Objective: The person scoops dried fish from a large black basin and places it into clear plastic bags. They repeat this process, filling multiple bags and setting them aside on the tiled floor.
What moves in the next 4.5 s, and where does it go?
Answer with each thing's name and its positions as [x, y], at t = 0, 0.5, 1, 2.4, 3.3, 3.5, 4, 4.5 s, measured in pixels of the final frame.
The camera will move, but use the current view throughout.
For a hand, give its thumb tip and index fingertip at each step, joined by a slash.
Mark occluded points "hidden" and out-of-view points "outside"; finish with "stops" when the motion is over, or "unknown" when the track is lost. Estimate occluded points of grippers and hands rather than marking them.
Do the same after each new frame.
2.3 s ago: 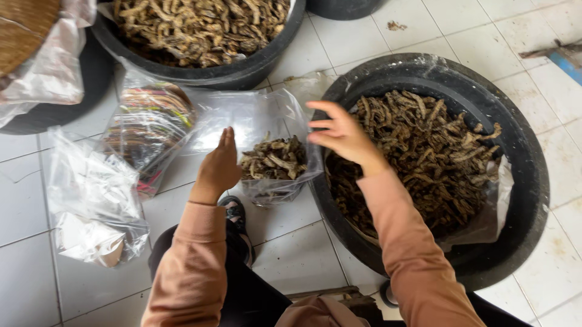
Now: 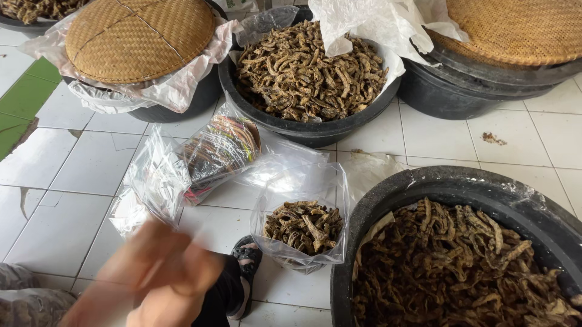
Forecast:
left hand: [229, 195]/[202, 168] [285, 211]/[289, 193] [281, 212]/[284, 178] [270, 213]/[278, 175] [272, 222]/[281, 181] [274, 223]/[283, 182] [276, 214]/[284, 174] [276, 210]/[287, 173]

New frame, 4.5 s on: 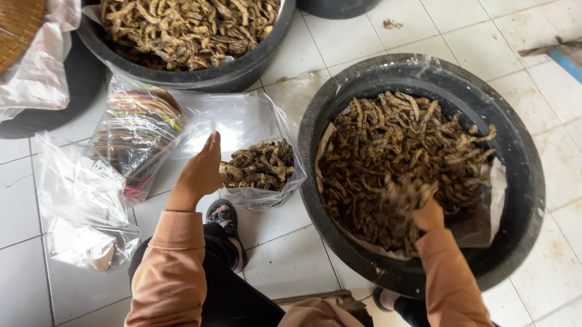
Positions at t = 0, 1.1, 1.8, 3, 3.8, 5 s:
clear plastic bag of dried fish: [258, 165] [259, 166] [256, 181] [249, 184] [267, 192] [239, 166]
left hand: [218, 177]/[212, 134] [217, 176]/[218, 132] [214, 160]/[212, 175] [196, 182]/[187, 192] [190, 190]/[190, 199] [245, 210]/[248, 212]
right hand: [404, 211]/[418, 199] [271, 150]/[277, 137] [308, 137]/[312, 154] [314, 161]/[316, 171] [304, 161]/[310, 155] [377, 169]/[365, 156]

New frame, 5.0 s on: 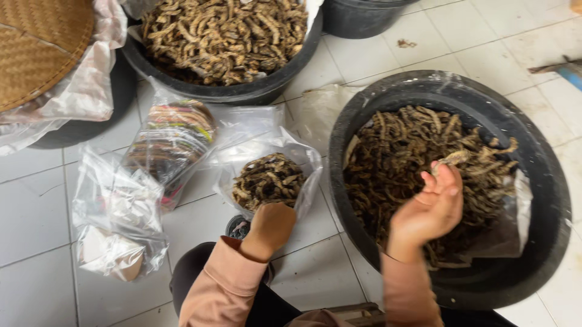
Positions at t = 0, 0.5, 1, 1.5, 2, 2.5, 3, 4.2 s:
clear plastic bag of dried fish: [270, 179] [280, 173] [292, 170] stops
left hand: [279, 223]/[281, 225] [303, 221]/[295, 215] [286, 174]/[280, 161] [276, 166]/[268, 157] [260, 165]/[243, 141] [252, 140]/[235, 123] [237, 159]/[237, 145] [301, 236]/[298, 232]
right hand: [426, 184]/[412, 171] [379, 156]/[396, 149] [365, 149]/[373, 131] [365, 162]/[360, 151] [385, 176]/[376, 158] [418, 181]/[419, 163] [290, 173]/[283, 132] [390, 157]/[392, 132]

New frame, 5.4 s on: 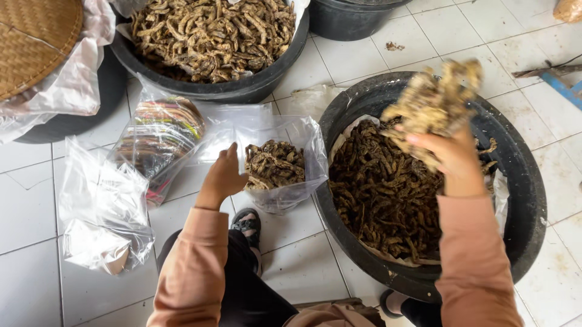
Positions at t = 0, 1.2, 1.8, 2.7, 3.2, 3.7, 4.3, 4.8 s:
handful of dried fish: hidden hidden hidden [427, 146] [280, 128] [300, 141] hidden hidden
left hand: [244, 175]/[231, 144] [233, 189]/[239, 156] [234, 188]/[241, 158] [246, 149]/[244, 127] [245, 118]/[259, 112] [242, 158]/[234, 130] [255, 173]/[249, 145] [289, 198]/[297, 194]
right hand: [405, 136]/[408, 110] [355, 165]/[370, 146] [344, 199]/[356, 165] [408, 151]/[422, 138] [272, 158]/[275, 134] [285, 156]/[291, 137] [378, 180]/[404, 173] [363, 201]/[378, 191]

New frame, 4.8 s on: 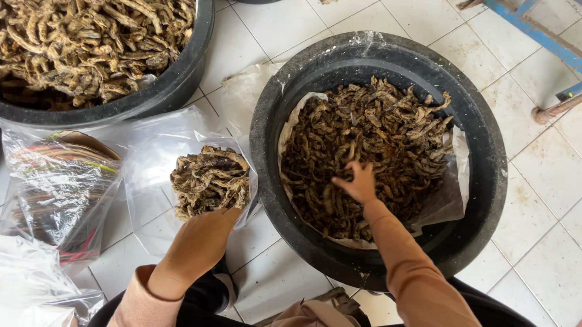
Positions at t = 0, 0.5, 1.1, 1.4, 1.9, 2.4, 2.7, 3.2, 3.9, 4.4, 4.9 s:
handful of dried fish: hidden hidden hidden hidden [364, 186] [298, 127] [183, 188] hidden hidden hidden hidden
single piece of dried fish: hidden hidden hidden hidden hidden hidden hidden hidden [280, 261] [237, 268] [209, 202]
left hand: [224, 227]/[235, 218] [220, 204]/[217, 182] [152, 194]/[142, 175] [157, 210]/[139, 182] [153, 204]/[147, 164] [150, 194]/[145, 152] [161, 194]/[145, 152] [165, 200]/[143, 160] [156, 194]/[151, 195] [148, 187]/[137, 194] [159, 212]/[132, 183]
right hand: [330, 182]/[346, 166] [306, 219]/[319, 187] [328, 203]/[337, 180] [330, 205]/[338, 178] [367, 189]/[385, 168] [297, 132]/[288, 70] [182, 204]/[169, 160] [264, 274]/[258, 262] [291, 267]/[290, 261] [257, 259]/[254, 256] [223, 204]/[226, 191]

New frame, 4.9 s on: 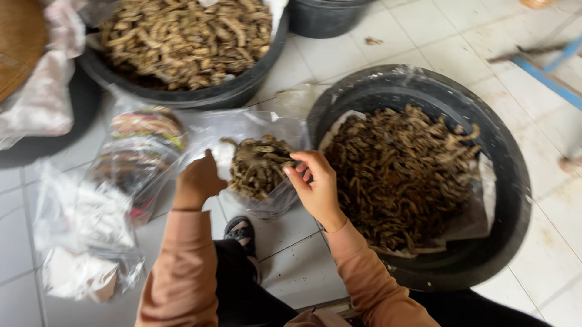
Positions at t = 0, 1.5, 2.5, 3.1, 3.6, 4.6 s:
left hand: [223, 181]/[206, 155] [307, 193]/[298, 172] [214, 111]/[225, 92] [215, 131]/[211, 114] [294, 161]/[296, 143] [279, 162]/[279, 147]
right hand: [293, 167]/[299, 156] [345, 225]/[345, 204] [312, 129]/[291, 108] [383, 166]/[389, 164] [379, 212]/[396, 221] [338, 227]/[356, 207]

